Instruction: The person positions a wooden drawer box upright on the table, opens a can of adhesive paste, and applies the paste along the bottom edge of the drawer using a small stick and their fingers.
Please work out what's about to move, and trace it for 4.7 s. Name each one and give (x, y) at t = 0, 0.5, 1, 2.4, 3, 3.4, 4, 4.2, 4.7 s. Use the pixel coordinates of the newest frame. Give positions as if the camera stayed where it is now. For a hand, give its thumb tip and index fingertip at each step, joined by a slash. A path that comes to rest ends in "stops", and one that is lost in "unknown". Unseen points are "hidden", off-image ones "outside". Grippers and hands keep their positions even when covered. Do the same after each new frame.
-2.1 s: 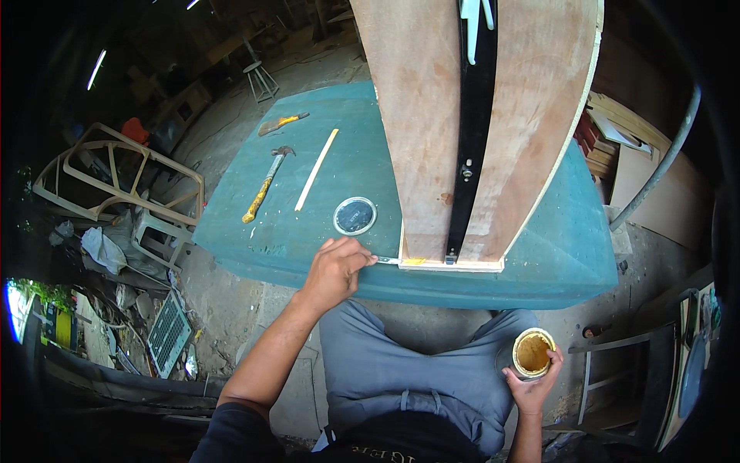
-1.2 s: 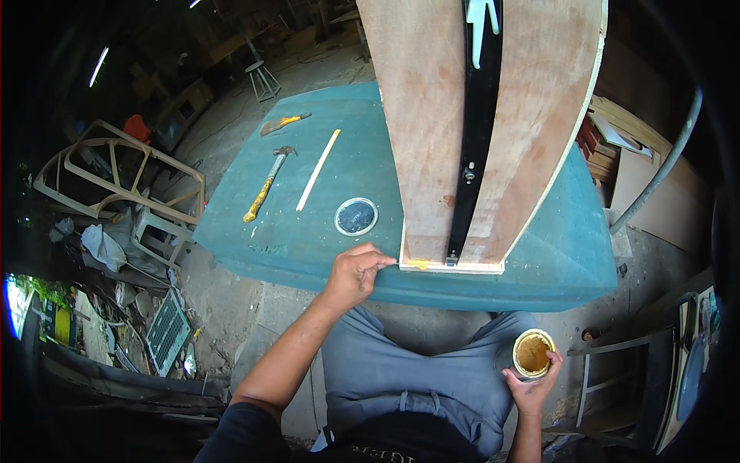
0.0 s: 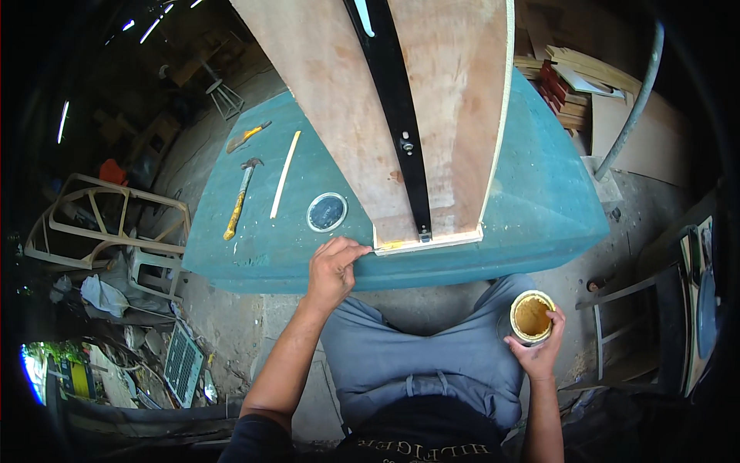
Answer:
open can of yellow paste: (531, 317) (530, 319) (531, 319) (534, 317) (530, 320) (497, 327) (483, 331) (480, 330) (478, 320)
small applicator blade: (380, 250) (378, 253) (368, 250) (373, 249) (384, 259) (479, 324) (467, 320) (463, 318) (453, 315)
left hand: (349, 256)/(366, 248) (350, 255)/(365, 249) (346, 259)/(362, 251) (348, 256)/(363, 249) (364, 269)/(375, 260) (454, 333)/(461, 323) (480, 348)/(481, 340) (474, 348)/(476, 341) (426, 318)/(436, 311)
right hand: (506, 340)/(548, 311) (505, 341)/(548, 313) (506, 341)/(548, 313) (511, 339)/(550, 311) (506, 342)/(548, 311) (483, 351)/(522, 304) (467, 361)/(499, 314) (463, 362)/(495, 314) (460, 347)/(506, 295)

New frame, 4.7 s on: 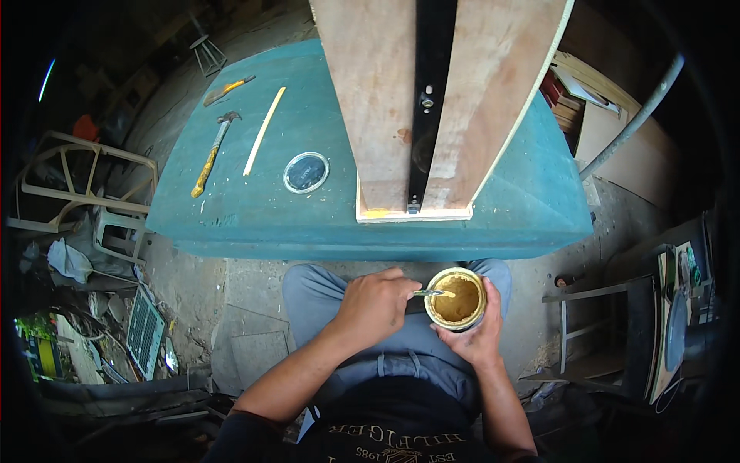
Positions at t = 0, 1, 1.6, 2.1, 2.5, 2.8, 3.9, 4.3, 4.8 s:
open can of yellow paste: (456, 300) (503, 299) (516, 307) (515, 307) (514, 307) (514, 308) (516, 296) (513, 288) (507, 297)
small applicator blade: (432, 293) (369, 214) (369, 212) (370, 212) (372, 211) (373, 212) (377, 214) (372, 220) (359, 215)
left hand: (405, 293)/(415, 287) (343, 227)/(354, 217) (350, 226)/(367, 217) (345, 228)/(370, 214) (348, 221)/(366, 214) (350, 222)/(369, 215) (350, 226)/(362, 217) (348, 233)/(360, 224) (329, 230)/(345, 218)
right hand: (435, 326)/(487, 278) (481, 323)/(531, 283) (492, 328)/(537, 295) (492, 329)/(536, 296) (492, 329)/(535, 296) (491, 329)/(535, 295) (500, 317)/(537, 285) (498, 315)/(535, 279) (494, 318)/(526, 272)

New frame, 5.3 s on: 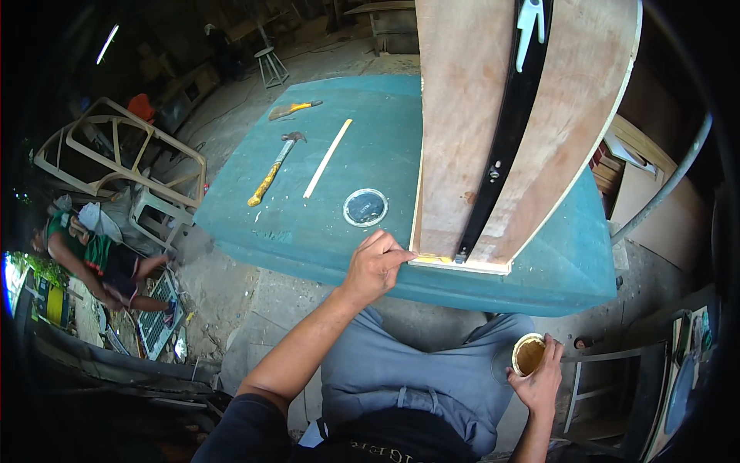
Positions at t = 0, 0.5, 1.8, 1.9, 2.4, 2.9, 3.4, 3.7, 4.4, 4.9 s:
open can of yellow paste: (527, 355) (527, 353) (527, 357) (526, 356) (526, 355) (526, 357) (529, 359) (531, 360) (574, 221) (577, 222)
small applicator blade: (421, 255) (394, 254) (404, 256) (400, 256) (398, 276) (458, 280) (466, 277) (448, 298) (383, 292) (390, 267)
left hand: (397, 259)/(411, 255) (377, 255)/(385, 251) (382, 256)/(391, 252) (382, 257)/(389, 254) (388, 285)/(395, 278) (430, 297)/(447, 283) (445, 294)/(460, 279) (434, 318)/(437, 305) (372, 308)/(378, 297) (375, 283)/(381, 275)

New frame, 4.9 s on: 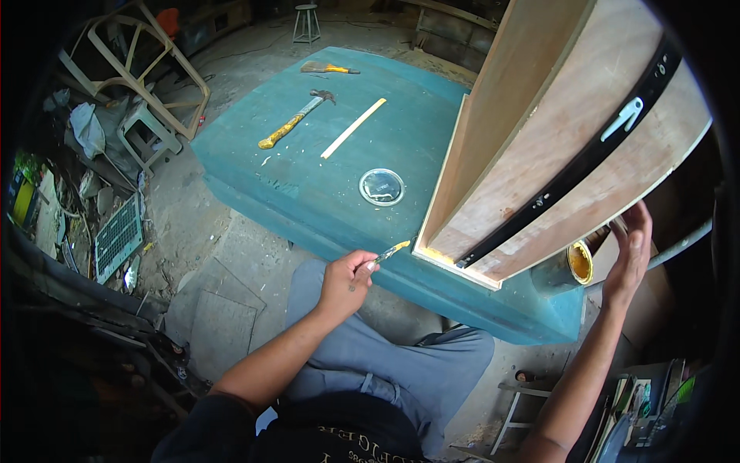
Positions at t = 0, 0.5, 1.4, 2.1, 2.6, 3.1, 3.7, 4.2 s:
small applicator blade: (388, 252) (408, 244) (410, 251) (419, 254) (420, 252) (418, 253) (402, 243) (397, 238)
left hand: (370, 263)/(377, 257) (370, 238)/(396, 236) (375, 239)/(401, 241) (385, 246)/(411, 249) (387, 250)/(416, 250) (383, 249)/(412, 251) (367, 237)/(394, 238) (367, 235)/(392, 238)
right hand: (637, 228)/(633, 197) (623, 253)/(629, 234) (471, 357)/(474, 355) (469, 356)/(474, 354) (468, 357)/(473, 354) (467, 356)/(474, 355) (565, 277)/(605, 271) (553, 252)/(591, 245)

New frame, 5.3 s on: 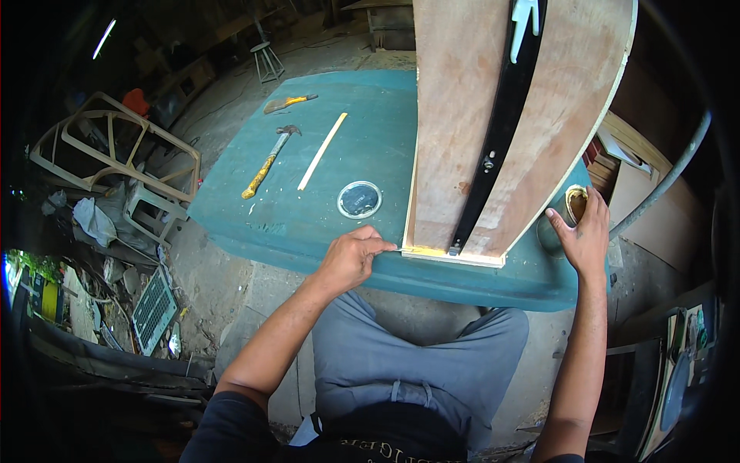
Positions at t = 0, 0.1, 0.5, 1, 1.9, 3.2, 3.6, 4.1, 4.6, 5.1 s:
small applicator blade: (405, 250) (404, 252) (411, 255) (416, 251) (396, 246) (411, 258) (416, 249) (422, 250) (361, 224) (362, 169)
wooden drawer with black slide rail: (502, 124) (502, 124) (502, 124) (502, 124) (502, 124) (502, 124) (502, 124) (502, 124) (499, 84) (501, 47)
left hand: (370, 250)/(392, 246) (371, 251)/(393, 248) (377, 252)/(399, 249) (381, 254)/(406, 252) (373, 253)/(395, 249) (373, 252)/(397, 247) (382, 253)/(404, 247) (390, 254)/(411, 250) (362, 249)/(362, 245) (384, 211)/(339, 173)

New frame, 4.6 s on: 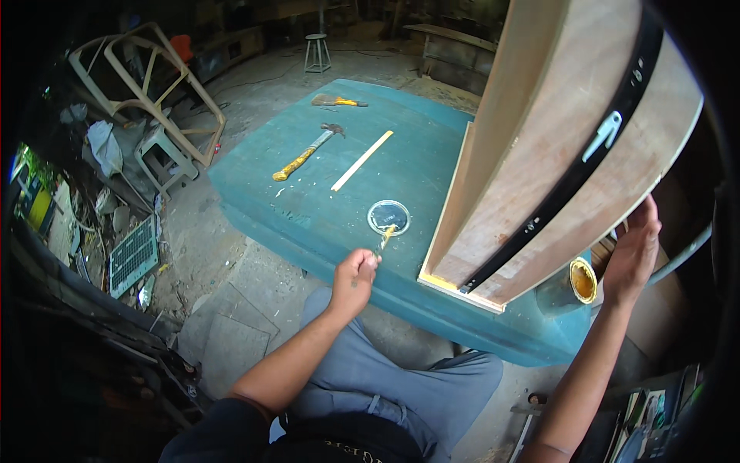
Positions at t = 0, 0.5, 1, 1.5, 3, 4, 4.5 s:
open can of yellow paste: (569, 287) (569, 287) (569, 287) (569, 287) (505, 295) (508, 294) (510, 289)
small applicator blade: (384, 241) (398, 190) (326, 204) (368, 275) (483, 297) hidden hidden
wooden drawer with black slide rail: (561, 168) (568, 136) (486, 113) (454, 150) (466, 121) stops
round metal can lid: (388, 218) (394, 214) (365, 198) stops
left hand: (379, 264)/(379, 260) (406, 235)/(375, 187) (350, 239)/(321, 211) (354, 294)/(358, 280) (456, 310)/(481, 292) (495, 315)/(496, 306) (518, 310)/(512, 308)
right hand: (654, 226)/(635, 185) (668, 137)/(651, 129) (584, 31)/(578, 39) (540, 52)/(537, 42) (488, 311)/(540, 263) (490, 313)/(537, 285) (490, 309)/(545, 279)

